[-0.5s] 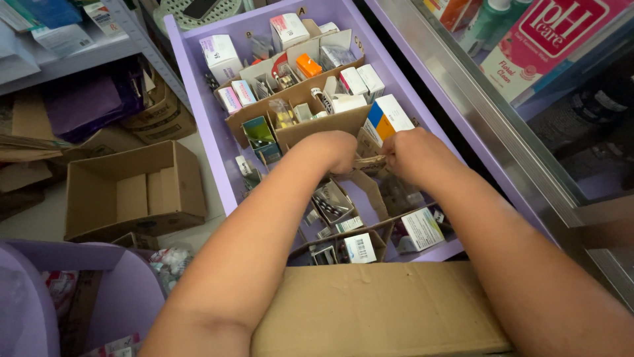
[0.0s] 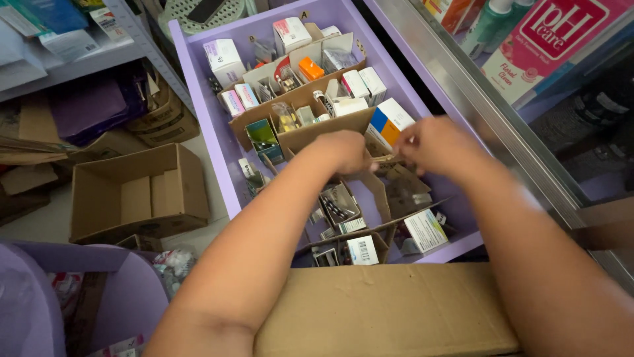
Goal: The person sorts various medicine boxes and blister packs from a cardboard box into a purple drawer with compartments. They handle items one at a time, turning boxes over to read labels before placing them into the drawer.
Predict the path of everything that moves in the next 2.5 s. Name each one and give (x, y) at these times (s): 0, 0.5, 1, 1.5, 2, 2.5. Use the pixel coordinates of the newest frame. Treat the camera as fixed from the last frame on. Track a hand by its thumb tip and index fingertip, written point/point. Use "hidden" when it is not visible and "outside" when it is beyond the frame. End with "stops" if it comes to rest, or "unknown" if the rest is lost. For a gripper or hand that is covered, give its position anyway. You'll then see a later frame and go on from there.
white medicine box with blue and orange panels: (390, 122) (392, 126) (390, 127) (390, 124) (385, 80) (387, 56)
left hand: (373, 166)/(360, 158) (369, 131)/(384, 114) (363, 127)/(373, 121) (367, 126)/(372, 106) (373, 110)/(358, 75) (326, 57)/(337, 41)
right hand: (403, 150)/(400, 148) (403, 132)/(407, 125) (396, 138)/(410, 122) (391, 144)/(406, 118) (397, 96)/(415, 65) (410, 95)/(437, 67)

